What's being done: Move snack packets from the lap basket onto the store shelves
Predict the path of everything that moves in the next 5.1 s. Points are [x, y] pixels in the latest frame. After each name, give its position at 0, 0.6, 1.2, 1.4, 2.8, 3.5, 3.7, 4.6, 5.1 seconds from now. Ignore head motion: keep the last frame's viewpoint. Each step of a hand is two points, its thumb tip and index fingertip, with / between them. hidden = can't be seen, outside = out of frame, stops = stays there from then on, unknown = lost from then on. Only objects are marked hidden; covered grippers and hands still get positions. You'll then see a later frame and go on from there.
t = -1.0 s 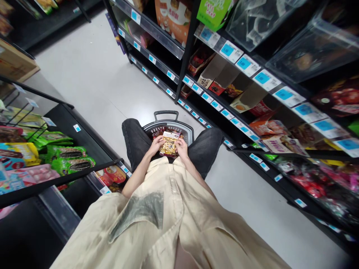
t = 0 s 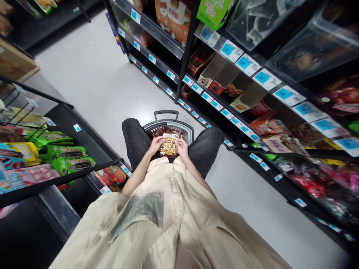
yellow snack packet with white and purple top: [169, 144] [173, 141] [169, 140] [168, 140] [171, 136] stops
left hand: [166, 140]/[167, 139] [169, 142]/[168, 136] [170, 147]/[170, 136] [166, 139]/[170, 137] unknown
right hand: [175, 140]/[176, 143] [180, 138]/[180, 139] [173, 140]/[173, 135] [170, 143]/[169, 137] [175, 141]/[177, 138] [176, 140]/[179, 139] [176, 140]/[179, 139] stops

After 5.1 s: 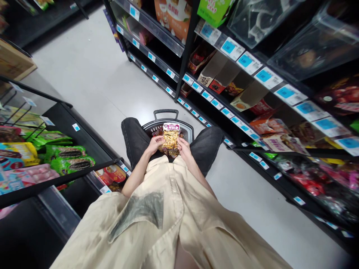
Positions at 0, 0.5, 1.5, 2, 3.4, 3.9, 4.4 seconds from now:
yellow snack packet with white and purple top: [171, 136] [172, 136] [173, 135] [174, 134] [190, 142] [331, 134] [319, 137]

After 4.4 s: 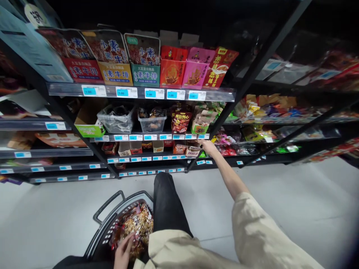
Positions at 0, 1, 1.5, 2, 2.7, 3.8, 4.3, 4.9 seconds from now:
left hand: [133, 237]/[135, 234] [135, 235]/[136, 234] [136, 235]/[138, 234] [139, 249]/[143, 246] [120, 242]/[121, 238] [124, 234]/[132, 230] [132, 237]/[129, 236] [132, 238]/[128, 237]
right hand: [205, 146]/[196, 141] [204, 147]/[198, 143] [197, 143]/[195, 143] [190, 147]/[189, 143] [155, 206]/[154, 207] [130, 233]/[134, 229] [131, 242]/[133, 230] [130, 243]/[134, 234]

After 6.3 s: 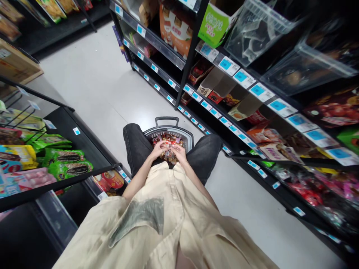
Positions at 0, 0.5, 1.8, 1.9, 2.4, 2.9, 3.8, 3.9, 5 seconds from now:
small red snack packet: [169, 148] [170, 147] [172, 145] [171, 145] [169, 140] [170, 140] [167, 140] [167, 142] [173, 144]
left hand: [170, 149]/[169, 142] [171, 151]/[172, 145] [172, 150]/[172, 144] [172, 149]/[172, 142] [170, 145]/[170, 140] [170, 144]/[169, 140] [167, 145]/[165, 136] [168, 146]/[165, 137] [172, 153]/[169, 139]
right hand: [170, 148]/[172, 147] [170, 148]/[171, 145] [175, 142]/[177, 142] [180, 134]/[181, 134] [192, 85]/[189, 82] [197, 85]/[195, 85] [174, 149]/[172, 151] [169, 152]/[169, 151] [173, 148]/[175, 143]

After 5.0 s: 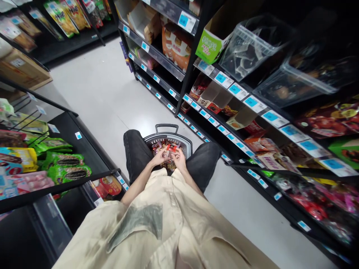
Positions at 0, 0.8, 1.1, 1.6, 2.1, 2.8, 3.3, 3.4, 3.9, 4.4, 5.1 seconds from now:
small red snack packet: [172, 151] [172, 152] [177, 151] [190, 117] [202, 93] [201, 88] [200, 90] [198, 90] [196, 87] stops
left hand: [170, 159]/[168, 146] [171, 158]/[170, 147] [171, 157]/[173, 151] [165, 147]/[168, 145] [166, 148]/[168, 147] [167, 147]/[170, 147] [167, 149]/[169, 148] [165, 149]/[168, 148] [158, 147]/[161, 145] [133, 140]/[134, 138] [138, 141]/[139, 139]
right hand: [172, 154]/[174, 149] [170, 156]/[173, 148] [173, 152]/[175, 145] [193, 116]/[189, 113] [201, 90]/[199, 87] [200, 85]/[201, 80] [195, 92]/[201, 85] [194, 94]/[201, 86] [185, 151]/[183, 150] [178, 160]/[175, 152] [172, 154]/[172, 154]

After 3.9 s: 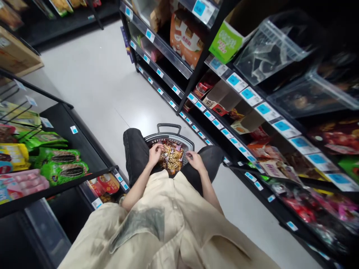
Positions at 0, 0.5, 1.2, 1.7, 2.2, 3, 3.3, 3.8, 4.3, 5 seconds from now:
yellow snack packet with white and purple top: hidden hidden [170, 154] [172, 146] [174, 149] [173, 149] [171, 150] stops
left hand: [160, 148]/[163, 146] [134, 141]/[135, 138] [139, 142]/[140, 139] [168, 151]/[167, 149] [171, 154]/[169, 151] [169, 152]/[168, 150] [167, 151]/[166, 151] [164, 151]/[164, 152] stops
right hand: [187, 153]/[185, 152] [179, 161]/[176, 152] [174, 155]/[174, 155] [177, 150]/[178, 146] [173, 152]/[172, 149] [177, 149]/[175, 148] [175, 150]/[173, 150] stops

